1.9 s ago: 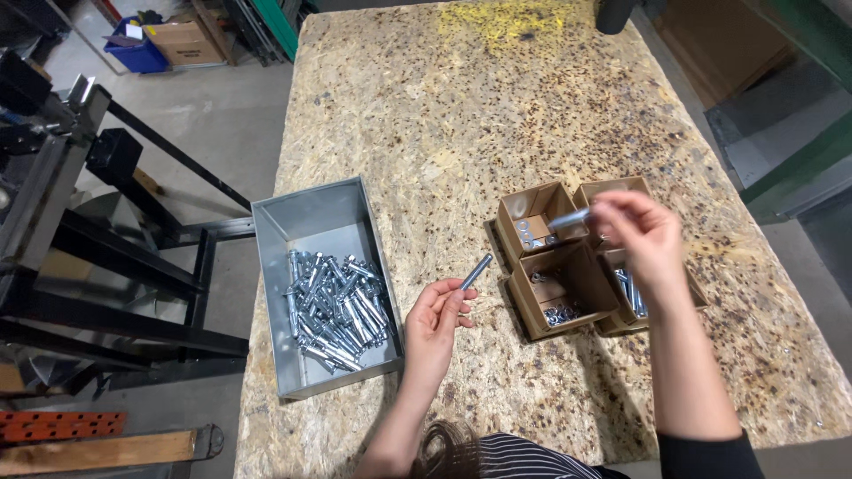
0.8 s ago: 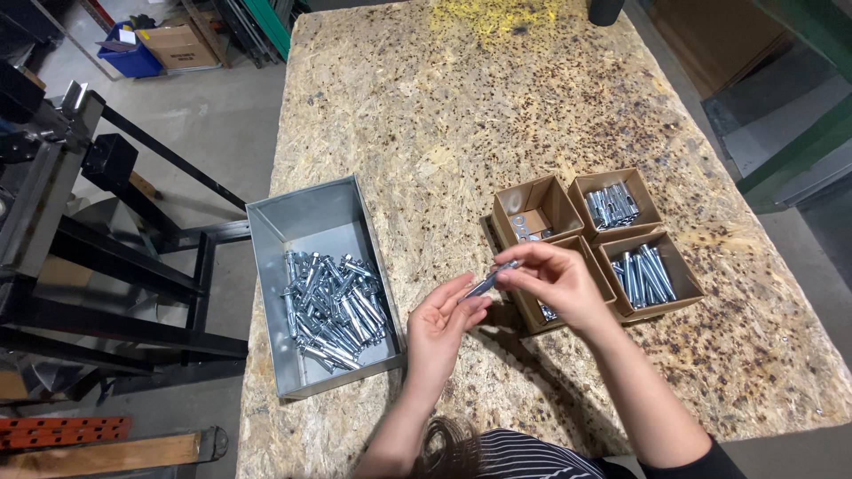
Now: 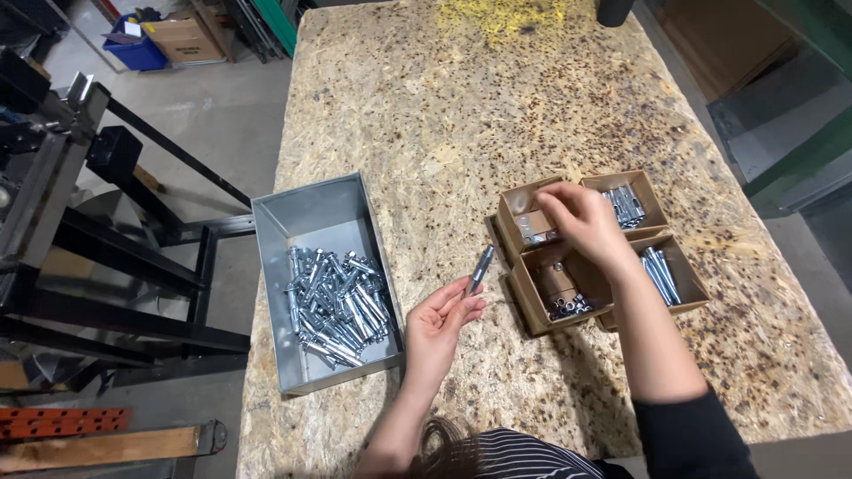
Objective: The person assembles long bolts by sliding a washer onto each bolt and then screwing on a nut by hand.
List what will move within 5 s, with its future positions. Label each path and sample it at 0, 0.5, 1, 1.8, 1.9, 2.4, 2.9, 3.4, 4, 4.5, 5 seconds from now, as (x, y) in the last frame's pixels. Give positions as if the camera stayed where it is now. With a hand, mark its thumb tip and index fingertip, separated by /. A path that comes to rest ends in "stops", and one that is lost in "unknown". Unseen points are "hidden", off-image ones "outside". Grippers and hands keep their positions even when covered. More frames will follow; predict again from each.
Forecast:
small hex nut: hidden hidden hidden hidden hidden hidden hidden hidden hidden (545, 239) (519, 251)
right hand: (535, 198)/(532, 195) (524, 236)/(525, 220) (521, 234)/(520, 233) (506, 267)/(500, 247) (510, 261)/(505, 243) (516, 265)/(507, 241) (542, 309)/(550, 287) (540, 302)/(540, 294) (553, 309)/(548, 309) (550, 253)/(546, 232) (514, 268)/(509, 248)

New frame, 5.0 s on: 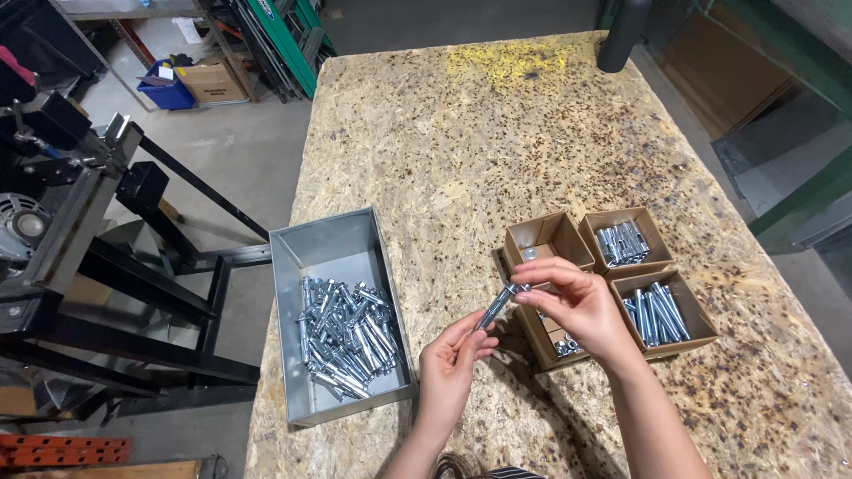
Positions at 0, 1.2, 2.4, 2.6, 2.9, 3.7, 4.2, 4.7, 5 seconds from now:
small flat washer: (513, 289) (520, 307) (521, 299) (519, 302) (521, 300) (523, 301) (522, 302) (521, 303) (501, 288)
small hex nut: (523, 286) (525, 305) (526, 297) (525, 300) (526, 297) (526, 299) (526, 300) (525, 300) (504, 284)
right hand: (518, 303)/(513, 283) (517, 292)/(528, 317) (535, 300)/(523, 284) (529, 301)/(521, 293) (533, 308)/(518, 290) (532, 311)/(517, 294) (532, 310)/(518, 296) (525, 307)/(518, 302) (497, 322)/(489, 299)

